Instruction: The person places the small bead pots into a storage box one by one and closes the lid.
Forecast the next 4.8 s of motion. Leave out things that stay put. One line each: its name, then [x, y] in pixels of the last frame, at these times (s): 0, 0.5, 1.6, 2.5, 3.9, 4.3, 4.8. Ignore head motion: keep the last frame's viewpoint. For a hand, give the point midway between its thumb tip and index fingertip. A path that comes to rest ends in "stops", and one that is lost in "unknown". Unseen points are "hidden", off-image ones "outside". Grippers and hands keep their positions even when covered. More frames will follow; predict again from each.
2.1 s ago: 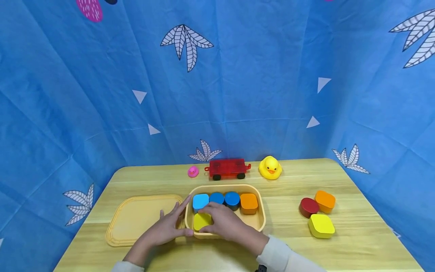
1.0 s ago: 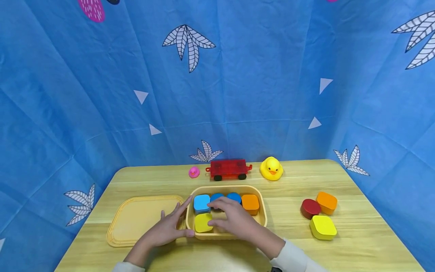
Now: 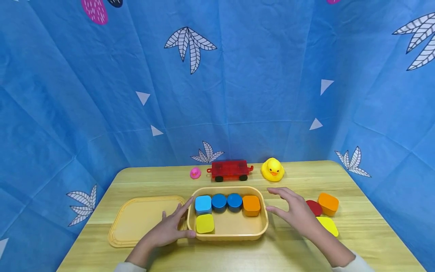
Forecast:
red round bead pot: [314, 208] [314, 208] [311, 209] [297, 200] [246, 206] [233, 214] [222, 222]
right hand: [267, 197] [296, 197] [305, 202] [291, 197] [241, 205] [230, 211] [220, 220]

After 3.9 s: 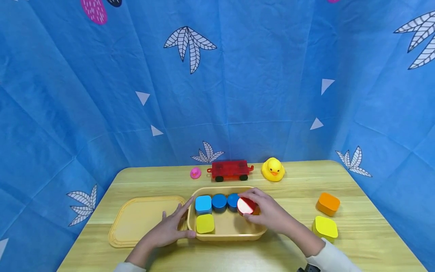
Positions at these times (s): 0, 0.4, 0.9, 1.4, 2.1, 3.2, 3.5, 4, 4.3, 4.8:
red round bead pot: [246, 206] [233, 214] [222, 222] stops
yellow square bead pot: [326, 228] [326, 228] [326, 228] [326, 228] [326, 228] [326, 228] [326, 228] [326, 228] [326, 228] [313, 221]
right hand: [241, 205] [230, 211] [220, 220] [219, 222] [226, 215] [283, 207] [302, 210] [317, 223] [319, 225] [309, 219]

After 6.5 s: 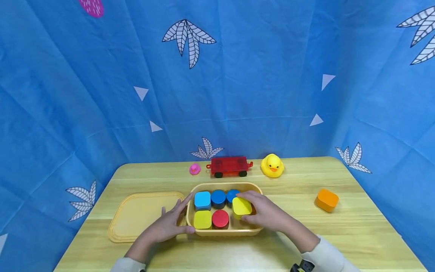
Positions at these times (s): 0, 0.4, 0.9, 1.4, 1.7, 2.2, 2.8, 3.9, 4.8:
yellow square bead pot: [242, 207] [238, 212] [237, 215] stops
right hand: [239, 205] [236, 210] [235, 215] [234, 215] [233, 214] [239, 202] [248, 198] [246, 192] [247, 191]

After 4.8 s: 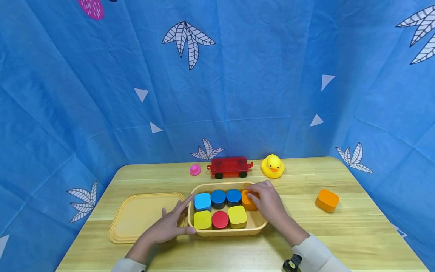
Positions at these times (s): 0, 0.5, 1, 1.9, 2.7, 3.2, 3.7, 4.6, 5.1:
orange square bead pot: [327, 200] [327, 200] [327, 200] [327, 200] [303, 198] [276, 200] [257, 204] [255, 211] [254, 212]
right hand: [248, 191] [266, 187] [300, 189] [323, 197] [298, 195] [272, 197] [255, 202] [250, 210] [248, 210]

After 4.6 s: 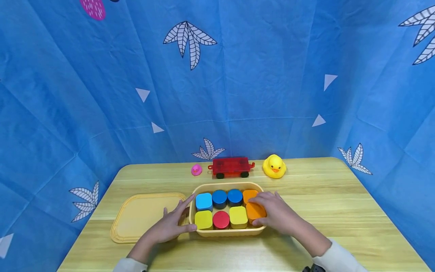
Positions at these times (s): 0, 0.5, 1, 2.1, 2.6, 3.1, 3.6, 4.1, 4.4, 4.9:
right hand: [251, 210] [250, 211] [249, 210] [249, 209] [241, 208] [204, 214] [168, 221] [166, 221] [170, 217] [173, 217]

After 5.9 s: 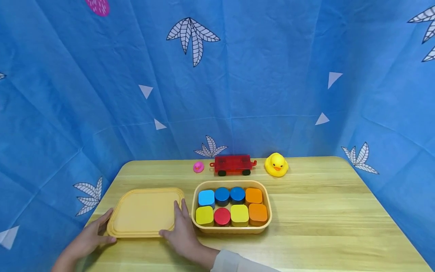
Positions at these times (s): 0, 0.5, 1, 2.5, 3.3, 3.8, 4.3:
pale yellow storage box lid: [147, 212] [149, 204] [173, 193] [222, 182] [222, 185] [225, 193] [226, 196]
left hand: [119, 222] [120, 214] [143, 200] [188, 192] [184, 188] [186, 189] [189, 191]
right hand: [170, 214] [174, 205] [203, 193] [262, 187] [266, 184] [268, 185] [265, 189]

